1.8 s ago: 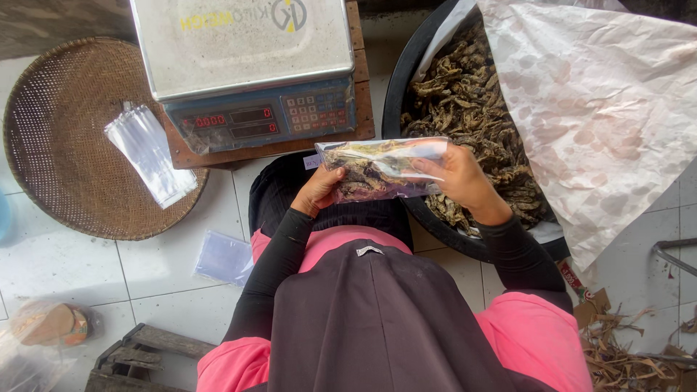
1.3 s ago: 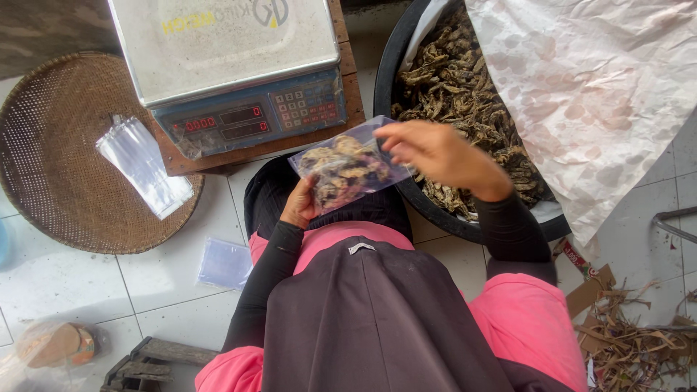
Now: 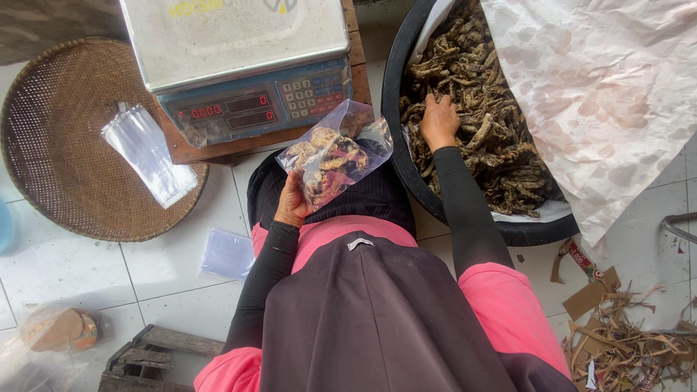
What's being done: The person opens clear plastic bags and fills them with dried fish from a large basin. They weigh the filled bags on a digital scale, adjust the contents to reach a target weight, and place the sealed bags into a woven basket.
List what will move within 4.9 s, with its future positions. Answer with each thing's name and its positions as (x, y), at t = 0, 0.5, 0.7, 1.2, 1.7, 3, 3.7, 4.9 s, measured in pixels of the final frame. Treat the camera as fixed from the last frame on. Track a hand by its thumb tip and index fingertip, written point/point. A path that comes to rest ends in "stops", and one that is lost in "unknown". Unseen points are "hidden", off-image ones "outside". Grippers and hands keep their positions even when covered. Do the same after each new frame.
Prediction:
clear plastic bag of dried fish: (334, 155) (340, 152) (346, 151) (357, 150) (362, 140) (430, 113) (426, 119) (413, 120)
handful of dried fish: hidden (463, 117) (471, 125) (514, 94) (427, 124) (470, 101) hidden hidden
left hand: (292, 171)/(319, 154) (296, 167)/(321, 153) (301, 166)/(324, 154) (312, 162)/(335, 151) (319, 151)/(344, 141) (380, 118)/(401, 115) (377, 119)/(398, 115) (360, 127)/(383, 111)
right hand: (425, 118)/(432, 94) (460, 125)/(466, 112) (471, 128)/(476, 117) (515, 116)/(534, 107) (443, 143)/(461, 133) (498, 82)/(488, 72) (485, 113)/(468, 106) (482, 127)/(482, 110)

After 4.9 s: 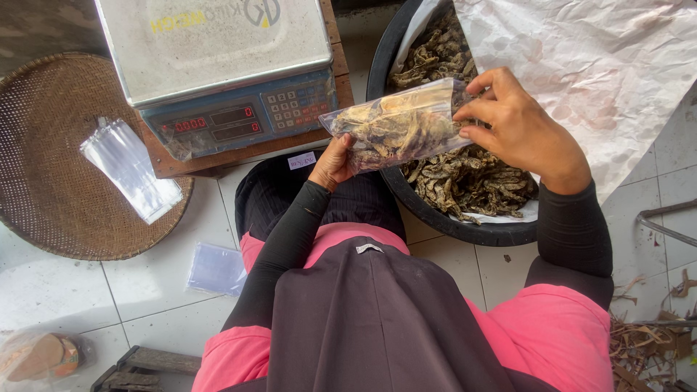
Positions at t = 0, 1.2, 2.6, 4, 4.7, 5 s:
clear plastic bag of dried fish: (397, 126) (392, 132) (391, 149) (369, 143) (353, 143) (357, 146)
left hand: (347, 134)/(369, 119) (343, 139)/(362, 122) (336, 143)/(364, 138) (315, 147)/(340, 133) (309, 151)/(332, 139) (302, 151)/(327, 136)
right hand: (463, 131)/(462, 115) (461, 98)/(456, 106) (420, 121)/(426, 113) (462, 137)/(466, 122) (394, 150)/(390, 142) (400, 110)/(401, 83)

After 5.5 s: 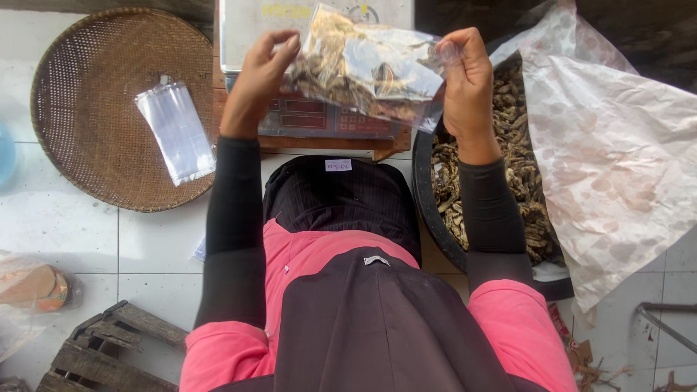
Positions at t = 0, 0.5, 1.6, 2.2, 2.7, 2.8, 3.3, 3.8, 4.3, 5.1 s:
clear plastic bag of dried fish: (365, 68) (336, 21) (313, 39) stops
piece of dried fish: hidden hidden hidden hidden (371, 46) (371, 46) (378, 54) (395, 53) (477, 87) (524, 159)
left hand: (295, 40)/(296, 32) (291, 5)/(281, 2) (329, 201)/(328, 196) (338, 207)/(337, 202) stops
right hand: (445, 46)/(440, 53) (405, 21)/(398, 15) (449, 145)/(454, 139) (392, 58)/(394, 43) (383, 47)/(382, 38) (384, 47)/(385, 38) (393, 51)/(395, 44) (412, 51)/(417, 43) (500, 102)/(505, 97) (536, 166)/(542, 163)

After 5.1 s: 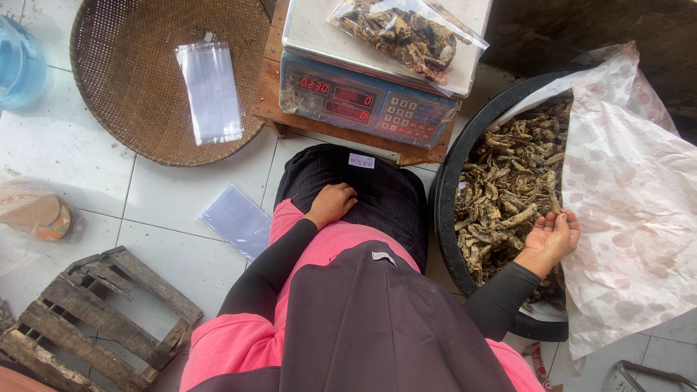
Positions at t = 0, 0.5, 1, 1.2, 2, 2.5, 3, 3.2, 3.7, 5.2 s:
clear plastic bag of dried fish: (405, 36) (405, 36) (405, 36) (405, 36) outside (210, 32) (106, 100) (101, 123) (124, 134) (141, 105)
left hand: (356, 202)/(355, 197) (355, 200)/(354, 195) (421, 111)/(456, 94) (431, 97)/(439, 89) (349, 5)/(338, 3) (225, 82)/outside (31, 100)/(60, 88) (34, 132)/(59, 125) (74, 147)/(85, 139) (217, 117)/(194, 120)
right hand: (564, 214)/(572, 212) (559, 219)/(581, 214) (523, 190)/(531, 187) (485, 176)/(491, 171) outside outside (235, 36)/(231, 19) (373, 47)/(373, 47) (480, 66)/(475, 62) (485, 85)/(485, 82)

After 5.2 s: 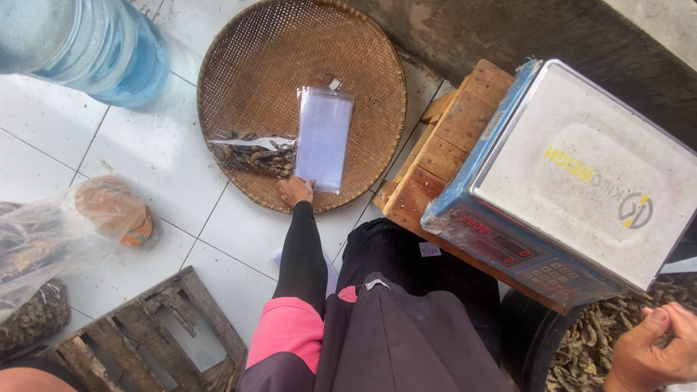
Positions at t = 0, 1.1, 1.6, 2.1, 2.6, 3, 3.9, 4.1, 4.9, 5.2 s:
empty clear plastic bag: (323, 139) (330, 144) (322, 157) (291, 148) (264, 155) (408, 318) (558, 372) (541, 377) (559, 377) (564, 372)
left hand: (314, 178)/(292, 175) (302, 156)/(301, 159) (297, 165)/(296, 161) (288, 175)/(287, 165) (268, 171)/(267, 160) (387, 351)/(399, 337) outside (563, 372)/(555, 356) outside outside
right hand: (663, 323)/(662, 317) (648, 330)/(647, 328) (630, 357)/(626, 355) (581, 374)/(582, 375) (501, 365)/(506, 368) outside outside outside outside outside

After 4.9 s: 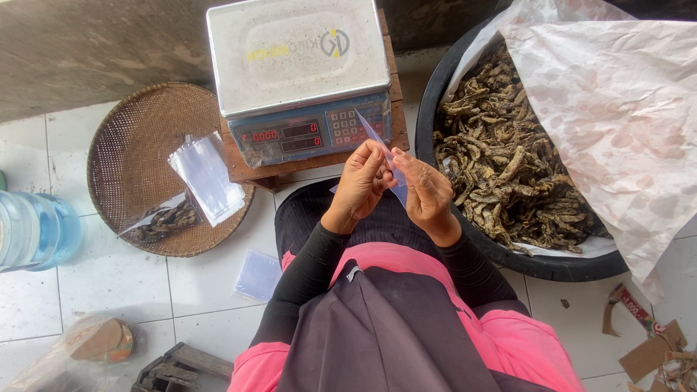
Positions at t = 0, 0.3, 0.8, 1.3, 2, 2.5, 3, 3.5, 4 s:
empty clear plastic bag: (386, 158) (383, 152) (390, 147) (391, 154) (392, 149) (390, 144) (394, 167) (386, 152) (482, 154)
left hand: (378, 148)/(384, 154) (379, 149)/(384, 153) (384, 150)/(387, 155) (388, 152)/(392, 153) (381, 148)/(387, 147) (379, 147)/(389, 153) (391, 158)/(396, 161) (430, 178)/(423, 167) (467, 240)/(472, 229)
right hand: (405, 168)/(398, 156) (402, 171)/(394, 159) (401, 174)/(394, 163) (406, 173)/(397, 160) (402, 177)/(395, 166) (394, 205)/(392, 175) (410, 180)/(406, 171) (432, 190)/(426, 179) (495, 175)/(490, 151)

